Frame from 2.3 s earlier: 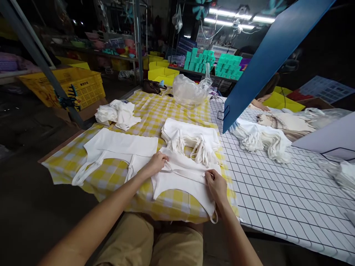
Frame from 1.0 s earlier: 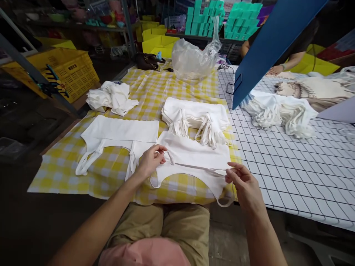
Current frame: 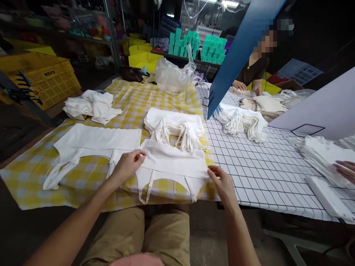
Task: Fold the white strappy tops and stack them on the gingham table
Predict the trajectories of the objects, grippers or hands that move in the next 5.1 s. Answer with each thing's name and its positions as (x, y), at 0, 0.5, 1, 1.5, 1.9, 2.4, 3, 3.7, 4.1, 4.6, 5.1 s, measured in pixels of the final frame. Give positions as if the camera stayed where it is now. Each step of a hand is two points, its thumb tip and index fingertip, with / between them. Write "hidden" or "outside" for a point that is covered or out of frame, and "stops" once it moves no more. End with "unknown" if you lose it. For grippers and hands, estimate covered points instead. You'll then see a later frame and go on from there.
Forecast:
white strappy top: (173, 166) (171, 164) (173, 164) (183, 135) (170, 190) (168, 193) (108, 185) (101, 148) (103, 145) (107, 143) (106, 143)
left hand: (145, 158)/(146, 158) (149, 145)/(143, 147) (142, 141)/(138, 143) (132, 122)/(128, 124) (124, 198)/(133, 198) (119, 202)/(132, 201) (7, 163)/(16, 163) (69, 128)/(68, 131) (70, 126)/(73, 129) (73, 126)/(75, 129) (73, 131)/(72, 127)
right hand: (207, 170)/(207, 169) (201, 158)/(205, 163) (211, 158)/(208, 160) (238, 148)/(234, 147) (213, 202)/(208, 202) (214, 203)/(209, 203) (178, 183)/(176, 183) (139, 138)/(138, 142) (140, 133)/(140, 136) stops

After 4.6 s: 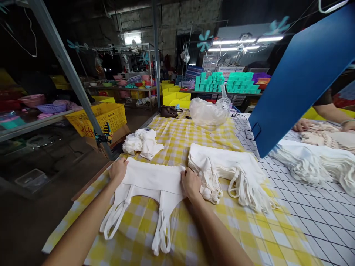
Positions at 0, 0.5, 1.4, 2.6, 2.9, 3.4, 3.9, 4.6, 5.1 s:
white strappy top: (153, 181) (151, 181) (151, 180) (142, 176) stops
white strappy top: (224, 159) (224, 159) (224, 159) (224, 159) (223, 160) (220, 158) (223, 157) (305, 163) (345, 194)
left hand: (128, 161)/(127, 164) (127, 166)/(125, 161) (123, 175)/(121, 168) (191, 155)/(190, 151) (197, 148)/(193, 148) (195, 147)/(193, 146) (198, 141)/(198, 142) (224, 116)/(217, 126) (234, 123)/(221, 131)
right hand: (184, 171)/(186, 174) (184, 172)/(185, 174) (185, 172)/(186, 174) (265, 164)/(265, 163) (251, 158)/(253, 160) (251, 157)/(248, 157) (253, 156)/(249, 155) outside outside

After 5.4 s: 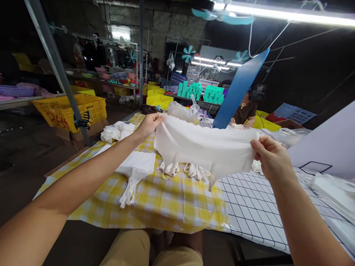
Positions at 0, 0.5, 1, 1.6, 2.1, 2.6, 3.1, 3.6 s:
white strappy top: (204, 148) (196, 159) (183, 199) (184, 197) (192, 195) (178, 193) (179, 196) (178, 197)
left hand: (169, 117)/(166, 122) (159, 146)/(162, 147) (144, 209)/(151, 213) (146, 200)/(154, 205) (144, 161)/(143, 166) (154, 170)/(153, 173) stops
right hand: (250, 140)/(253, 144) (234, 163)/(236, 168) (220, 216)/(220, 219) (221, 214)/(220, 214) (253, 193)/(257, 191) (207, 185)/(209, 189) (207, 182)/(209, 187) (204, 185)/(207, 190)

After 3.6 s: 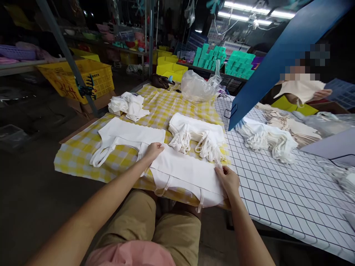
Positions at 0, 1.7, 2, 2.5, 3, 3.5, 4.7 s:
white strappy top: (187, 175) (115, 153) (129, 138) (138, 139) (137, 138) (133, 137) (137, 138)
right hand: (215, 167)/(218, 172) (160, 141)/(166, 149) (159, 127)/(161, 134) (165, 132)/(164, 134) (164, 131)/(166, 133) (160, 134)/(160, 129) (158, 139)/(157, 137)

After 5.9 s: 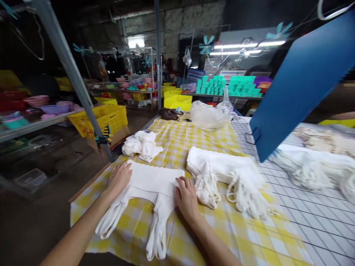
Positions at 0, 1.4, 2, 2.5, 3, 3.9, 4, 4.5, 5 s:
white strappy top: (222, 164) (218, 165) (236, 156) (281, 168) (280, 194) outside outside outside outside
right hand: (180, 186)/(176, 179) (254, 164)/(250, 162) (292, 153)/(290, 157) outside outside outside outside outside outside

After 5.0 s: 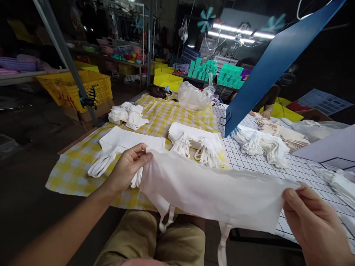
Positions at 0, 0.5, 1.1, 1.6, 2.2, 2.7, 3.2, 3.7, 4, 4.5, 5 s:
white strappy top: (211, 194) (188, 184) stops
left hand: (153, 154)/(148, 159) (164, 154)/(166, 155) (170, 207)/(169, 202) (172, 207)/(171, 210) (171, 167)/(168, 172) (170, 163)/(169, 167) (170, 168)/(166, 173) (166, 184)/(160, 190) (164, 205)/(161, 205) (162, 219)/(158, 214) (156, 219)/(154, 214)
right hand: (279, 186)/(279, 190) (218, 173)/(219, 177) (199, 204)/(204, 201) (200, 209)/(205, 201) (208, 191)/(206, 188) (205, 179)/(205, 182) (207, 183)/(209, 182) (211, 217)/(212, 213) (216, 233)/(213, 232) (224, 239)/(219, 241) (227, 242)/(221, 240)

